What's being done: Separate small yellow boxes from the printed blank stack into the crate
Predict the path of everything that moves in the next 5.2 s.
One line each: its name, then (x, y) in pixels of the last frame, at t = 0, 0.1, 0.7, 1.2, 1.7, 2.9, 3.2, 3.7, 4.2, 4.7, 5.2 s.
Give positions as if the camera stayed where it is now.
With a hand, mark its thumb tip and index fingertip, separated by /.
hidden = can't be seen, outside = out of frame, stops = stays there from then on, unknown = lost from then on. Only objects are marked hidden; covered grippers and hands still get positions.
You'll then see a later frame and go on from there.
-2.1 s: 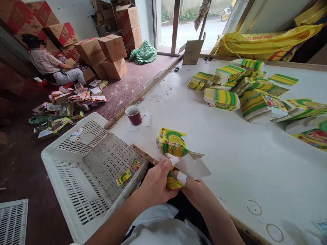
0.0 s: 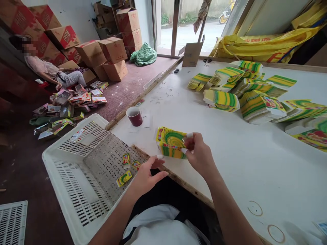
small yellow-green printed box: (173, 138) (164, 150) (157, 156) (165, 163) (159, 174) (164, 167) (167, 166) (135, 163) hidden hidden hidden
small yellow-green printed box: hidden (172, 136) (172, 136) (172, 136) (172, 136) (172, 136) (172, 136) (172, 136) (172, 136) (157, 158) (156, 159)
left hand: (167, 171)/(164, 160) (165, 166)/(166, 155) (162, 165)/(155, 148) (161, 158)/(162, 156) (158, 189)/(157, 149) (165, 175)/(163, 161) (167, 175)/(165, 157) (144, 163)/(140, 153) (156, 167)/(155, 159) (154, 153)/(163, 145) (143, 153)/(159, 147)
right hand: (184, 150)/(185, 140) (179, 158)/(180, 148) (172, 166)/(168, 160) (171, 162)/(169, 164) (178, 171)/(169, 177) (174, 171)/(164, 163) (173, 173)/(166, 169) (184, 143)/(182, 142) (181, 146)/(182, 142) (174, 164)/(175, 163) (165, 170)/(171, 165)

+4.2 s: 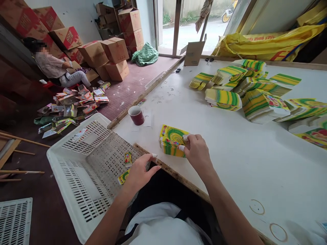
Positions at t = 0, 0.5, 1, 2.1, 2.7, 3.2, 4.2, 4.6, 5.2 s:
small yellow-green printed box: (174, 135) (159, 155) (158, 156) (162, 155) (168, 167) (178, 175) (168, 164) (132, 154) (129, 159)
small yellow-green printed box: hidden (172, 135) (172, 135) (172, 135) (172, 135) (172, 135) (172, 135) (172, 136) (172, 146)
left hand: (157, 166)/(156, 157) (156, 151)/(165, 144) (144, 151)/(161, 145) (156, 159)/(165, 147) (174, 190)/(168, 160) (177, 186)/(177, 163) (171, 172)/(169, 152) (140, 161)/(133, 148) (176, 160)/(166, 152)
right hand: (182, 145)/(183, 141) (175, 162)/(177, 161) (166, 168)/(172, 163) (167, 167)/(167, 158) (180, 169)/(172, 175) (177, 164)/(167, 155) (173, 170)/(167, 167) (186, 142)/(185, 139) (188, 154)/(187, 154)

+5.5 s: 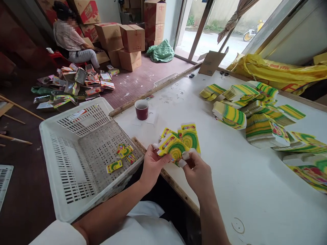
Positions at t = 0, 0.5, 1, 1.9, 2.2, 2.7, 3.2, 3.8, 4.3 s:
small yellow-green printed box: (172, 147) (162, 149) (156, 150) (171, 162) (174, 167) (170, 161) (169, 157) (146, 151) (128, 147)
left hand: (172, 152)/(164, 146) (167, 147)/(177, 145) (154, 167)/(161, 139) (170, 175)/(169, 149) (167, 178)/(174, 156) (165, 167)/(166, 152) (166, 167)/(166, 148) (143, 151)/(141, 140) (164, 151)/(167, 143)
right hand: (181, 159)/(183, 162) (168, 166)/(169, 167) (165, 167)/(167, 159) (184, 163)/(196, 140) (177, 157)/(169, 140) (175, 164)/(173, 147) (171, 166)/(166, 159) (196, 151)/(199, 142) (196, 150)/(196, 141)

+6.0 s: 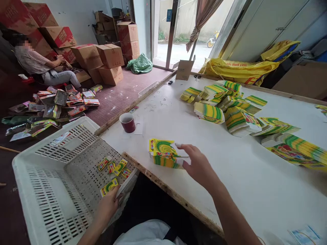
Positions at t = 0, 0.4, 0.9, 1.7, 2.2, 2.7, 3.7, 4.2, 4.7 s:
small yellow-green printed box: (163, 147) (163, 149) (166, 149) (141, 169) (143, 170) (141, 165) (162, 176) (166, 174) (170, 183)
left hand: (119, 192)/(122, 187) (119, 190)/(120, 184) (119, 184)/(117, 177) (124, 175)/(150, 162) (126, 169)/(150, 160) (128, 163)/(147, 157) (134, 162)/(146, 150) (170, 193)/(162, 165) (172, 200)/(171, 171)
right hand: (182, 157)/(177, 148) (181, 159)/(171, 151) (183, 161)/(178, 149) (150, 181)/(157, 177) (153, 183)/(158, 179) (154, 181)/(152, 173) (178, 181)/(170, 183) (175, 174)/(183, 152) (170, 175)/(162, 159)

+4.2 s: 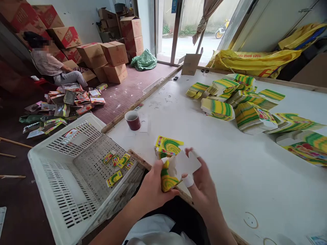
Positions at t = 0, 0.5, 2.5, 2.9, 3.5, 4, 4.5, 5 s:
small yellow-green printed box: (174, 172) (177, 181) (111, 164) (96, 180) stops
small yellow-green printed box: (169, 145) (169, 145) (169, 145) (171, 146) (171, 147) (140, 169) (154, 161) (158, 166)
left hand: (177, 191)/(169, 163) (180, 198)/(178, 169) (118, 165)/(111, 156) (140, 166)/(138, 157) (148, 171)/(148, 158) (110, 166)/(141, 155) (128, 164)/(151, 148) (151, 159)/(159, 161)
right hand: (183, 172)/(191, 150) (178, 173)/(169, 157) (198, 160)/(200, 152) (188, 161)/(181, 151) (184, 165)/(185, 149) (148, 193)/(150, 179) (158, 176)/(158, 166) (161, 182)/(165, 172)

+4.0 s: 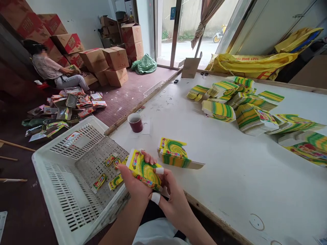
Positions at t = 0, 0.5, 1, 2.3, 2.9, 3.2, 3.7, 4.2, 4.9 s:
small yellow-green printed box: (145, 169) (159, 162) (163, 167) (177, 179) (172, 172) (167, 173) (129, 158) (116, 168) (116, 168)
left hand: (117, 166)/(145, 156) (134, 165)/(155, 149) (155, 160)/(162, 162) (179, 194)/(176, 166) (165, 178)/(164, 164) (166, 181)/(161, 167) (133, 167)/(119, 153) (154, 175)/(152, 166) (164, 182)/(165, 174)
right hand: (152, 193)/(154, 180) (163, 177)/(162, 167) (166, 183)/(169, 173) (175, 174)/(166, 164) (177, 175)/(173, 157) (176, 179)/(168, 173) (184, 160)/(185, 149) (190, 160)/(183, 149) (185, 158)/(189, 156)

